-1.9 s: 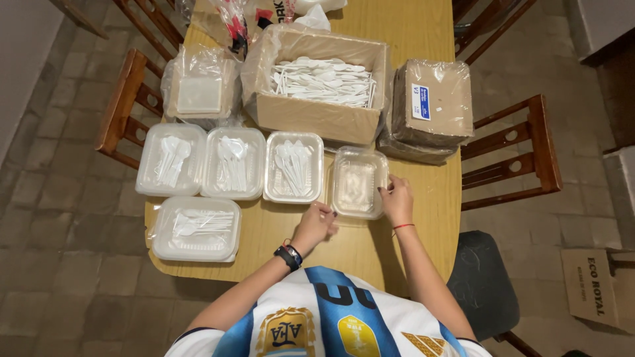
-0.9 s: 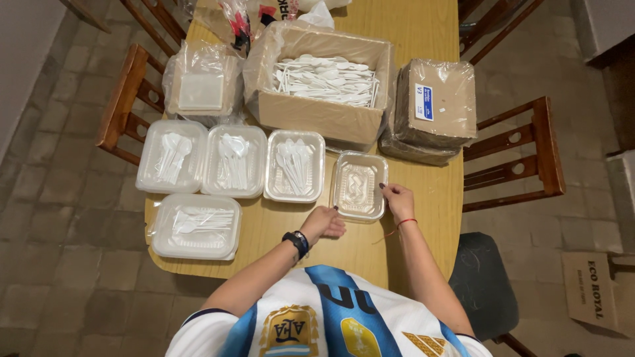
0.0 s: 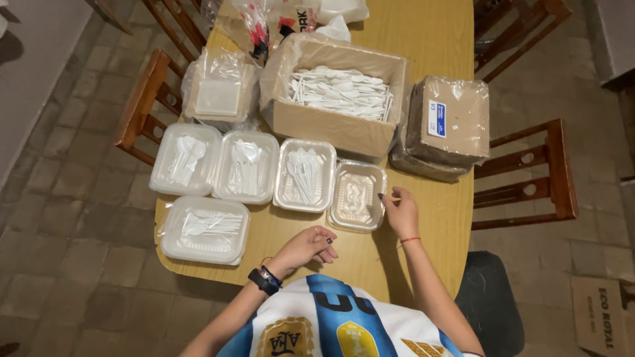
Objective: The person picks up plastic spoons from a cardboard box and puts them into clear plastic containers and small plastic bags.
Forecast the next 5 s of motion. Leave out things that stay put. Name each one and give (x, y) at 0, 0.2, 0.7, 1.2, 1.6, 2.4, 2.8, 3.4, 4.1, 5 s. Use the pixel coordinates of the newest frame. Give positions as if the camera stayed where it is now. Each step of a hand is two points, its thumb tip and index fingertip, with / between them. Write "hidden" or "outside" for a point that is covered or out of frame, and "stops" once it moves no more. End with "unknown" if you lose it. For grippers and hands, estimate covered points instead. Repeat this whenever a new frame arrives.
pack of small plastic bags: (217, 97) (217, 97) (217, 97) (217, 97) (229, 91) (288, 128) (310, 178) (320, 193) (332, 226) (322, 231)
left hand: (327, 240)/(333, 239) (311, 222)/(319, 218) (301, 213)/(309, 211) (224, 97)/(207, 84) (236, 103)/(200, 89) (264, 156)/(246, 154) (292, 187)/(280, 185) (294, 195)/(292, 191) (325, 223)/(331, 176) (315, 219)/(325, 195)
right hand: (383, 197)/(395, 189) (392, 178)/(399, 171) (363, 129)/(360, 110) (365, 129)/(362, 126) (365, 125)/(363, 123) (374, 117)/(377, 103) (386, 169)/(368, 161) (358, 202)/(358, 182) (357, 181)/(350, 169) (450, 88)/(439, 80)

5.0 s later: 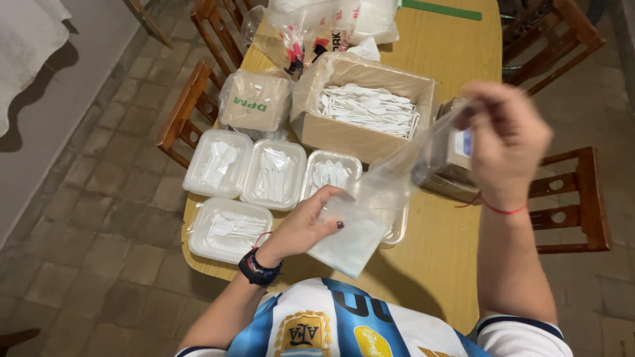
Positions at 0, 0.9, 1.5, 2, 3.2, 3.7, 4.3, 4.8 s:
pack of small plastic bags: (349, 234) (253, 104) (246, 98) stops
single clear plastic bag: (412, 159) (404, 169) (365, 159) (368, 173) (348, 161) (350, 159) (343, 157) (350, 159)
left hand: (340, 224)/(351, 200) (248, 95)/(239, 84) (369, 164)/(366, 125) (355, 162)/(360, 153) (305, 131)/(303, 112) (297, 133)/(298, 132) (291, 131)/(288, 140) (294, 139)/(290, 132)
right hand: (481, 100)/(472, 91) (442, 169)/(442, 159) (372, 153)/(379, 134) (385, 171)/(384, 158) (392, 179)/(392, 171) (404, 164)/(405, 154) (401, 164)/(400, 155) (403, 163)/(404, 151)

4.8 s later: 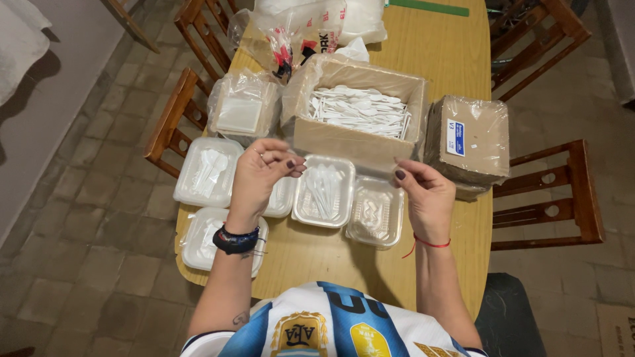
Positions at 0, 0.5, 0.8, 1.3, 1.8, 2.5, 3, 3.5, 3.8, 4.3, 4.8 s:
single clear plastic bag: (347, 173) (345, 176) (343, 177) (354, 220) (349, 253) (354, 257) (337, 263) (327, 271) (318, 270) (350, 250) (361, 219)
left hand: (289, 156)/(285, 148) (305, 164)/(305, 166) (302, 160)/(295, 173) (356, 205)/(353, 159) (350, 239)/(370, 233) (354, 256)/(357, 248) (352, 252)/(356, 246) (352, 264)/(356, 255) (353, 266)/(348, 255) (363, 256)/(361, 243) (366, 226)/(370, 197)
right hand: (400, 174)/(401, 162) (398, 174)/(394, 168) (400, 176)/(396, 169) (368, 212)/(375, 216) (359, 251)/(388, 243) (367, 254)/(395, 241) (373, 265)/(389, 236) (357, 269)/(346, 249) (359, 273)/(350, 263) (360, 248)/(359, 235) (368, 229)/(364, 201)

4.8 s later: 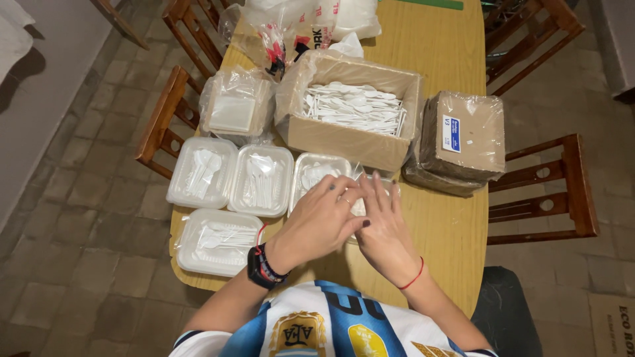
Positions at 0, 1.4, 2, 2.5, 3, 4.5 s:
single clear plastic bag: (354, 213) (346, 204) (335, 199) (337, 198) (344, 199) (326, 209)
left hand: (359, 220)/(362, 192) (353, 205)/(343, 192) (328, 189)/(333, 182) (330, 188)/(335, 174) (332, 201)/(351, 192) (309, 236)/(306, 229)
right hand: (361, 224)/(357, 196) (352, 212)/(340, 202) (350, 214)/(334, 208) (350, 207)/(338, 186) (361, 199)/(343, 188) (337, 224)/(330, 221)

